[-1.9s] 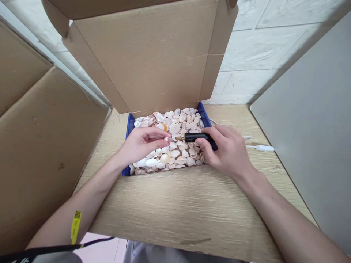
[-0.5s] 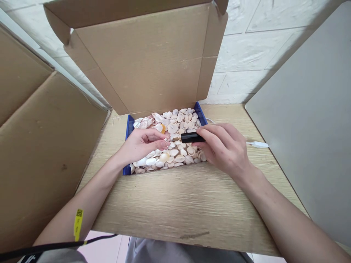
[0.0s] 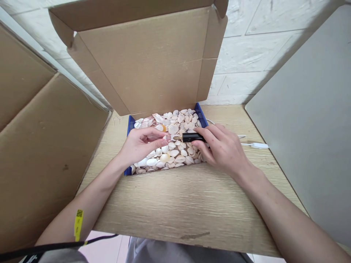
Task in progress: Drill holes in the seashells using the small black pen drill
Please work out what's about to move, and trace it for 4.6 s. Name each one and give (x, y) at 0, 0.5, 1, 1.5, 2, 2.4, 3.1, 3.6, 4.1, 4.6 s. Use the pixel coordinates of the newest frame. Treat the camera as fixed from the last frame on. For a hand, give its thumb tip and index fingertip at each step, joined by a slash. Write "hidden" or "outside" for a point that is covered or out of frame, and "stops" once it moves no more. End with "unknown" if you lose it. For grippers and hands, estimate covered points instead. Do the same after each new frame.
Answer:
small black pen drill: (195, 137) (194, 139) (195, 138) (192, 139) (191, 140) (191, 140) (191, 142) (190, 142) stops
right hand: (193, 143)/(195, 131) (199, 140)/(195, 135) (192, 143)/(197, 134) (193, 143)/(194, 132) (191, 145)/(194, 132) (188, 146)/(194, 134) (187, 148)/(193, 138) (187, 148)/(192, 138) (186, 149)/(191, 139) (189, 146)/(189, 136)

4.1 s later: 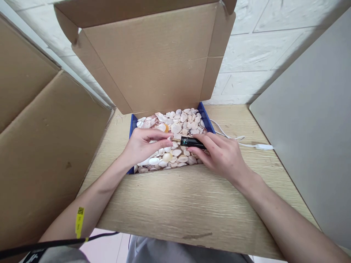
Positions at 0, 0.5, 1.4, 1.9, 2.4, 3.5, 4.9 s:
small black pen drill: (193, 142) (192, 142) (191, 146) (191, 144) (191, 142) (197, 136) (198, 138)
small white seashell: (169, 139) (170, 140) (171, 143) (170, 139) (170, 140) (166, 131) (168, 136)
left hand: (173, 143)/(174, 136) (173, 144)/(174, 137) (174, 146)/(177, 140) (174, 145)/(175, 135) (175, 146)/(176, 138) (168, 133)/(172, 126) (173, 140)/(174, 134)
right hand: (189, 149)/(195, 139) (193, 146)/(193, 136) (186, 150)/(193, 146) (186, 151)/(190, 139) (187, 149)/(188, 132) (195, 142)/(196, 130) (195, 141)/(198, 134)

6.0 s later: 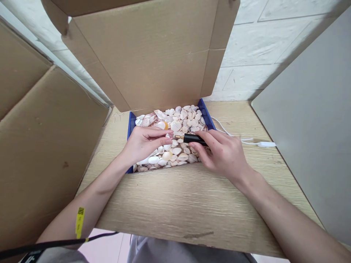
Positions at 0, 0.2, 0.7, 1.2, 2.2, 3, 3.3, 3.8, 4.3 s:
small white seashell: (168, 136) (168, 136) (168, 137) (169, 138) (172, 135) (171, 135) (162, 124) (165, 129) (168, 133)
left hand: (173, 140)/(175, 132) (173, 140)/(175, 133) (174, 143)/(175, 134) (173, 143)/(177, 134) (174, 138)/(175, 131) (174, 138)/(176, 130) (167, 128)/(169, 122) (166, 130)/(171, 122) (171, 135)/(174, 129)
right hand: (191, 144)/(196, 136) (194, 144)/(196, 133) (192, 145)/(196, 132) (187, 148)/(192, 136) (188, 146)/(192, 134) (188, 146)/(192, 134) (195, 140)/(198, 129) (194, 141)/(198, 130) (197, 138)/(200, 126)

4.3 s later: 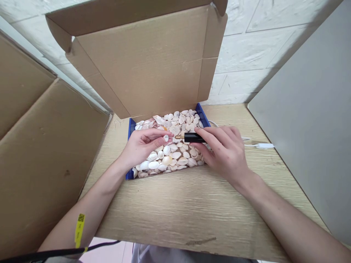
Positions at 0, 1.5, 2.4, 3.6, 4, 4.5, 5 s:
small white seashell: (166, 138) (166, 139) (161, 132) (167, 139) (166, 138) (167, 141) (168, 142)
left hand: (170, 140)/(172, 135) (172, 141)/(173, 137) (166, 131)/(168, 128) (170, 140)/(172, 134) (170, 140)/(173, 135) (172, 143)/(174, 139) (173, 145)/(174, 141)
right hand: (194, 143)/(196, 131) (190, 149)/(192, 135) (196, 143)/(194, 134) (196, 142)/(198, 139) (195, 144)/(198, 136) (195, 144)/(198, 133) (198, 144)/(198, 135)

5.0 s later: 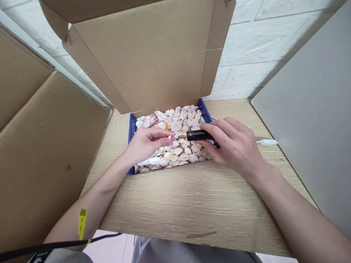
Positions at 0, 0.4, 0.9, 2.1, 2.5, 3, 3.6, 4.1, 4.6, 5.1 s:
small black pen drill: (199, 135) (200, 136) (199, 139) (191, 141) (191, 140) (191, 141) (191, 141) (198, 134) stops
small white seashell: (169, 137) (168, 137) (169, 136) (171, 138) (171, 135) (172, 138) (172, 136) (166, 128) (168, 130) (172, 140)
left hand: (175, 140)/(176, 137) (175, 140)/(175, 135) (175, 140)/(174, 135) (176, 142)/(179, 132) (174, 139)/(175, 130) (175, 143)/(177, 131) (175, 141)/(176, 130) (170, 131)/(171, 123) (171, 132)/(172, 124) (177, 142)/(179, 135)
right hand: (200, 139)/(200, 130) (198, 140)/(201, 134) (195, 144)/(200, 138) (188, 148)/(193, 136) (189, 147)/(194, 134) (189, 147)/(193, 135) (190, 146)/(195, 134) (195, 140)/(201, 130) (195, 141)/(200, 131) (202, 135)/(201, 127)

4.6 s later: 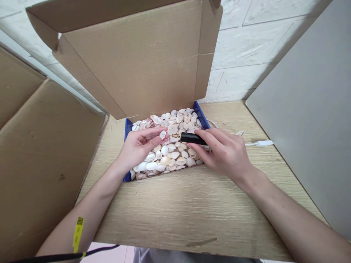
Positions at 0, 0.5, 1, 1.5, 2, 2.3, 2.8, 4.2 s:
small black pen drill: (193, 138) (194, 137) (194, 141) (192, 140) (193, 143) (189, 144) stops
small white seashell: (163, 135) (168, 145) stops
left hand: (166, 137)/(167, 129) (173, 147)/(175, 139) (171, 143)/(171, 135) (171, 145)/(173, 141) (171, 144)/(172, 138) (171, 147)/(173, 140) (172, 149)/(173, 139) (170, 146)/(174, 137)
right hand: (191, 145)/(196, 135) (198, 139)/(195, 131) (192, 147)/(194, 132) (198, 142)/(195, 135) (189, 149)/(195, 141) (190, 149)/(191, 139) (191, 148)/(191, 138) (185, 151)/(189, 138)

